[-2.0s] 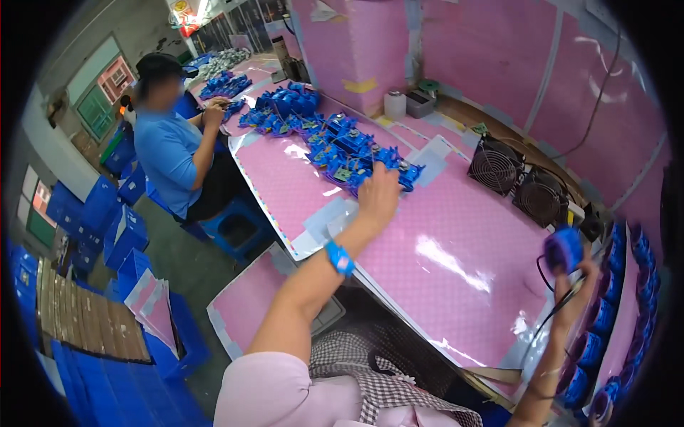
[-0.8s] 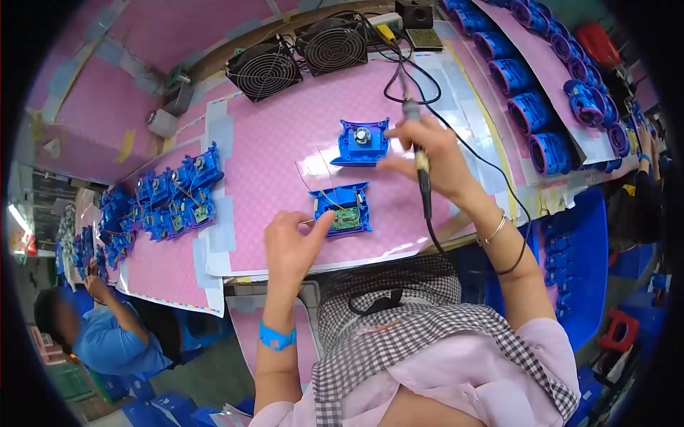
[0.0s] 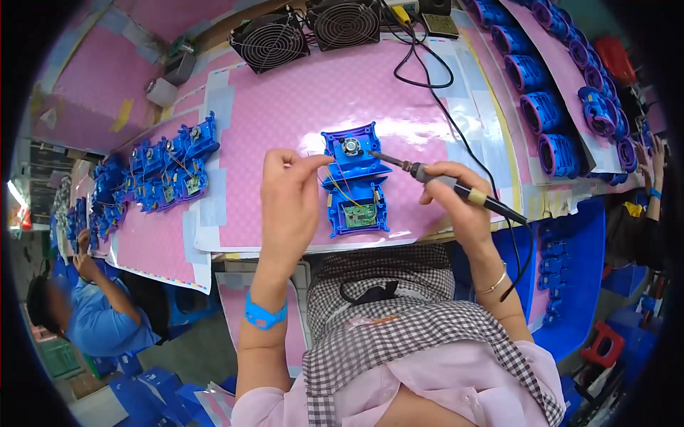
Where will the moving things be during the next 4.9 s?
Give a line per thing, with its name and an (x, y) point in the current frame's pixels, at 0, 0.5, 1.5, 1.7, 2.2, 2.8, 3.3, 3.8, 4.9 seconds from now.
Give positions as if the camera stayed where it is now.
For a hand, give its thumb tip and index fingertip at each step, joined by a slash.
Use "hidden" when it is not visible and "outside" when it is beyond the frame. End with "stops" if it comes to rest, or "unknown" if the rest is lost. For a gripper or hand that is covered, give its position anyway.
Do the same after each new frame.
corded soldering iron: (449, 185) (428, 186) (452, 179) (454, 179) (448, 180) (453, 178) (454, 179) (454, 180) (472, 177)
left hand: (312, 177)/(316, 177) (332, 162)/(332, 154) (342, 164)/(342, 156) (354, 161)/(354, 148) (362, 157)/(362, 145) (328, 163)/(322, 159) (369, 165)/(364, 158) stops
right hand: (446, 172)/(434, 164) (410, 185)/(406, 169) (429, 179)/(424, 167) (435, 172)/(431, 162) (428, 176)/(423, 165) (431, 176)/(426, 165) (433, 175)/(427, 164) (433, 177)/(428, 165) (450, 173)/(446, 161)

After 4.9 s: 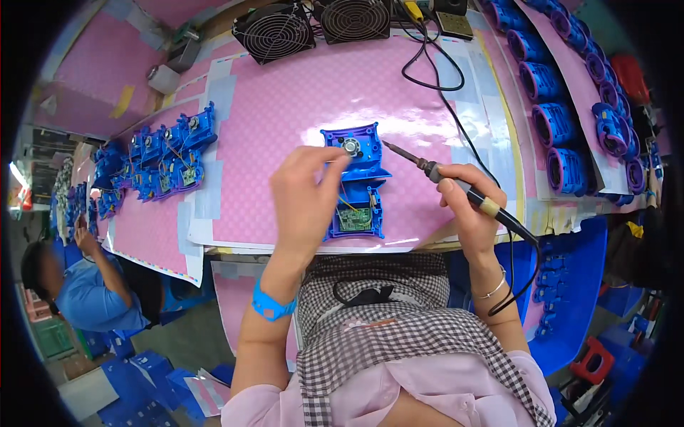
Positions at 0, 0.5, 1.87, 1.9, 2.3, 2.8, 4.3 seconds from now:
corded soldering iron: (462, 189) (447, 193) (628, 206) (633, 202) hidden hidden (367, 109)
blue housing half with speaker: (353, 149) (353, 149) (353, 149) (353, 149) (315, 144) (122, 211) (117, 202)
blue housing half with circuit board: (355, 212) (355, 212) (355, 212) (355, 212) (272, 186) (122, 244) (117, 230)
blue housing half with speaker: (612, 128) (612, 128) (612, 128) (612, 128) (605, 108) (533, 69) (326, 86)
blue housing half with circuit board: (603, 133) (603, 133) (603, 133) (603, 133) (603, 117) (543, 90) (300, 197)
left hand: (359, 165)/(354, 161) (334, 167)/(328, 162) (347, 161)/(343, 153) (340, 168)/(335, 159) (309, 191)/(300, 183) (136, 223)/(133, 217) (292, 194)/(275, 207)
right hand: (440, 183)/(436, 170) (432, 187)/(428, 173) (611, 187)/(611, 166) (614, 183)/(614, 164) (569, 73)/(586, 72) (579, 99)/(599, 90) (346, 108)/(362, 93)

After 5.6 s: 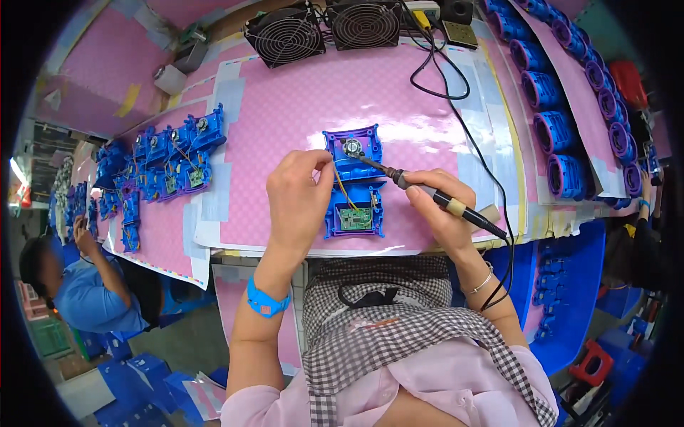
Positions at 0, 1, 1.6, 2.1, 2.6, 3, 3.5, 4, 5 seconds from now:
corded soldering iron: (430, 193) (429, 198) (459, 183) (450, 183) (454, 182) (449, 184) (452, 185) (446, 186) (465, 182)
left hand: (324, 161)/(324, 156) (337, 159)/(338, 154) (340, 170)/(344, 158) (360, 160)/(364, 147) (331, 151)/(325, 146) (353, 165)/(352, 158) (354, 165)/(355, 160) (353, 164)/(355, 159) (325, 164)/(321, 153)
right hand: (412, 190)/(408, 175) (408, 195)/(405, 179) (444, 173)/(440, 161) (427, 179)/(424, 166) (427, 181)/(423, 167) (426, 181)/(423, 168) (428, 181)/(427, 166) (422, 182)/(420, 168) (438, 178)/(441, 164)

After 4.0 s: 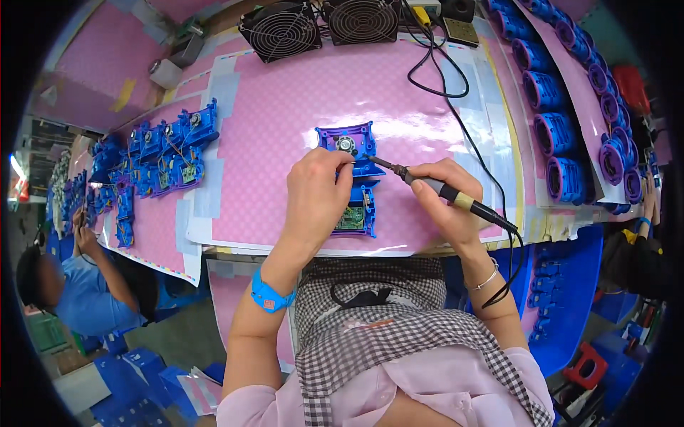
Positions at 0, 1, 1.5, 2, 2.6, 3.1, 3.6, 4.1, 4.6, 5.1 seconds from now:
corded soldering iron: (440, 189) (459, 186) (435, 191) (418, 185) (526, 176) (504, 172) (485, 170) (468, 168) (475, 125) (418, 134)
blue housing half with speaker: (347, 148) (347, 148) (347, 148) (347, 148) (347, 148) (400, 125) (162, 195) (141, 183) stops
blue housing half with circuit board: (352, 211) (352, 211) (352, 211) (352, 211) (352, 211) (399, 186) (201, 196) (128, 205) (138, 209) (138, 209)
blue housing half with speaker: (617, 154) (617, 154) (617, 154) (617, 154) (617, 154) (643, 198) (611, 141) (416, 137) (406, 97) (396, 96)
blue housing half with circuit board: (607, 160) (607, 160) (607, 160) (607, 160) (607, 160) (635, 199) (608, 154) (417, 165) (409, 164) (364, 192)
left hand: (347, 165)/(349, 160) (318, 165)/(314, 154) (327, 160)/(322, 153) (331, 162)/(329, 157) (363, 145)/(362, 139) (337, 173)/(319, 162) (214, 208)/(209, 196) (169, 182)/(166, 175) (369, 167)/(355, 171) (344, 201)/(323, 210)
right hand: (415, 185)/(414, 171) (432, 181)/(436, 167) (411, 187)/(411, 173) (392, 181)/(392, 168) (529, 177)/(534, 159) (613, 147)/(620, 141) (615, 173)/(623, 166) (474, 174)/(473, 159) (453, 103)/(468, 98) (416, 133)/(416, 122)

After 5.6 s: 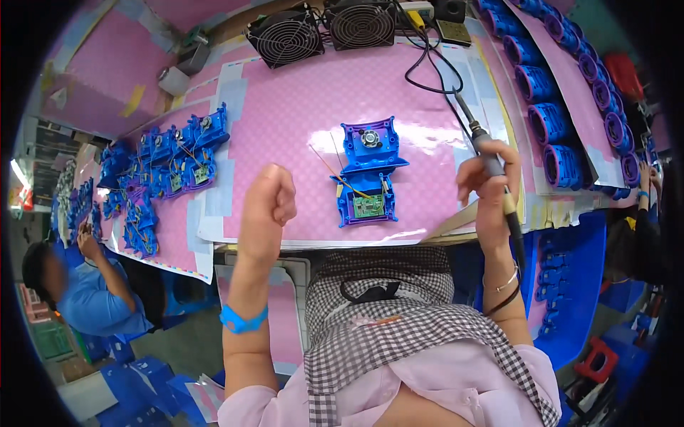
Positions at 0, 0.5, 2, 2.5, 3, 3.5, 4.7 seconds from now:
corded soldering iron: (496, 174) (444, 177) (441, 185) (458, 168) (458, 167) (455, 168) (462, 167)
left hand: (318, 186)/(301, 206) (352, 172)/(357, 164) (342, 159)/(343, 151) (359, 156)/(359, 148) (359, 153)/(354, 142) (357, 148)/(352, 141) (363, 157)/(363, 149)
right hand: (448, 177)/(448, 170) (427, 178)/(432, 160) (419, 179)/(414, 165) (435, 164)/(430, 156) (432, 162)/(426, 154) (432, 163)/(427, 154) (437, 160)/(435, 149)

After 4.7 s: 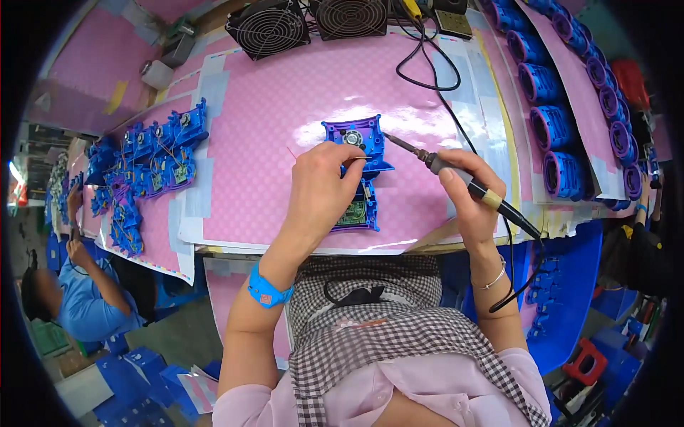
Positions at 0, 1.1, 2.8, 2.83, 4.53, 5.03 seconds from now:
corded soldering iron: (466, 181) (456, 185) (448, 180) (449, 180) hidden (465, 168)
blue housing half with speaker: (355, 143) (355, 143) (355, 143) (355, 143) (156, 202) (164, 181)
blue housing half with circuit board: (354, 206) (354, 206) (354, 206) (354, 206) (143, 232) (157, 218)
blue and purple toy housing: hidden hidden (619, 166) (619, 166) (618, 168) (411, 158)
left hand: (359, 162)/(358, 153) (307, 174)/(298, 180) (332, 154)/(329, 150) (332, 154)/(328, 150) (175, 210)/(167, 202) (324, 171)/(333, 192)
right hand: (440, 172)/(437, 159) (423, 178)/(424, 165) (413, 172)/(412, 160) (415, 172)/(414, 160) (626, 182)/(634, 180) (444, 162)/(446, 143)

